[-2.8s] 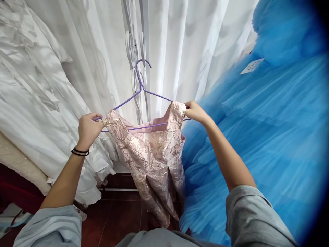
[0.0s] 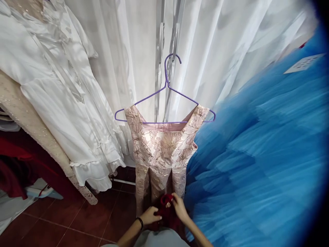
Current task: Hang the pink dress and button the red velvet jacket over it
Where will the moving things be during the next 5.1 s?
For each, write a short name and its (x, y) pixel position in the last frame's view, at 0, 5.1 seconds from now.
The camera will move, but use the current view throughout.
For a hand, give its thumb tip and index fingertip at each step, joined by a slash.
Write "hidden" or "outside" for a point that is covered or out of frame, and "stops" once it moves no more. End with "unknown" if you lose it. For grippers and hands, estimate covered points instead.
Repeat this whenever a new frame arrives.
red velvet jacket: (167, 211) (161, 114)
left hand: (168, 212)/(158, 214) (109, 99)/(108, 98)
right hand: (171, 196)/(170, 198) (223, 90)/(219, 93)

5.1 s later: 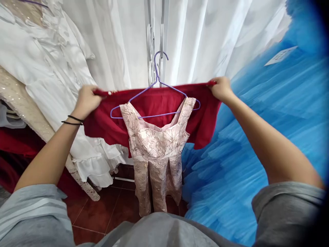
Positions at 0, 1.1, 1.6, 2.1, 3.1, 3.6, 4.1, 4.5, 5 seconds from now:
red velvet jacket: (155, 106) (164, 119) (162, 129) (158, 128) (162, 126) (161, 125) (157, 125) stops
left hand: (106, 93)/(105, 92) (159, 111)/(157, 115) (145, 93)/(150, 89) (143, 96)/(139, 99) (162, 110)/(160, 104) (147, 118)/(143, 124) (144, 118)/(138, 118) (161, 132)/(165, 125) (150, 132)/(157, 126)
right hand: (211, 82)/(208, 85) (165, 117)/(164, 118) (172, 92)/(167, 84) (173, 87)/(174, 91) (140, 132)/(139, 126) (181, 158)/(180, 160) (171, 162)/(172, 164) (171, 148)/(180, 141) (173, 149)/(183, 139)

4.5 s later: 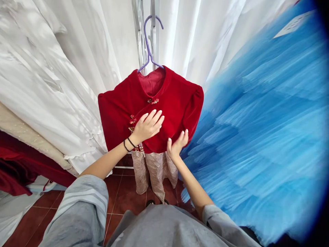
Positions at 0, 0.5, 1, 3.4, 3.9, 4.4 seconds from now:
pink brocade dress: (155, 170) (155, 170) (155, 170) (155, 170) (155, 170) (153, 144)
left hand: (157, 123)/(161, 115) (145, 124)/(152, 117) (135, 116)/(135, 102) (134, 157)/(138, 157) (103, 102)/(99, 92) unknown
right hand: (168, 138)/(177, 130) (170, 139)/(180, 128) (188, 96)/(193, 82) unknown

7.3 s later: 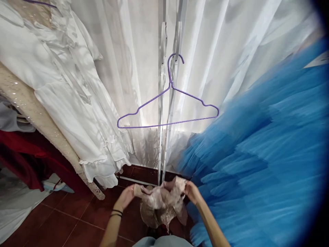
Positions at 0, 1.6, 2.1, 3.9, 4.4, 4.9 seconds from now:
pink brocade dress: (161, 201) (177, 159) (173, 156) (172, 150) stops
red velvet jacket: hidden hidden hidden hidden (181, 182) (183, 191)
left hand: (138, 189)/(138, 187) (129, 114)/(125, 110) (128, 113)/(129, 109) unknown

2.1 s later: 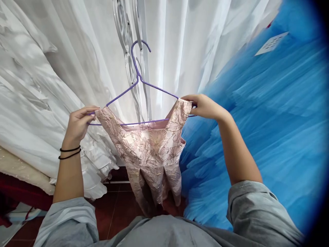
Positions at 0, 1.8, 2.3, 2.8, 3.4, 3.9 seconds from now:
pink brocade dress: (152, 156) (145, 153) stops
red velvet jacket: hidden hidden (167, 176) (169, 187) (157, 182) (170, 167)

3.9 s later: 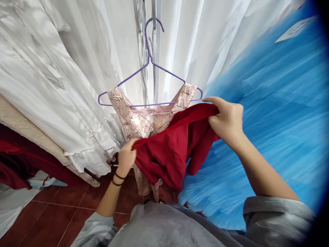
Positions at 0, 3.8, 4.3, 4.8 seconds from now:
red velvet jacket: (172, 148) (184, 134) (148, 98) (156, 101)
left hand: (136, 149)/(139, 143) (131, 118)/(129, 119) unknown
right hand: (210, 116)/(200, 103) (175, 116)/(176, 112) (199, 78)/(195, 76) (194, 95)/(195, 87)

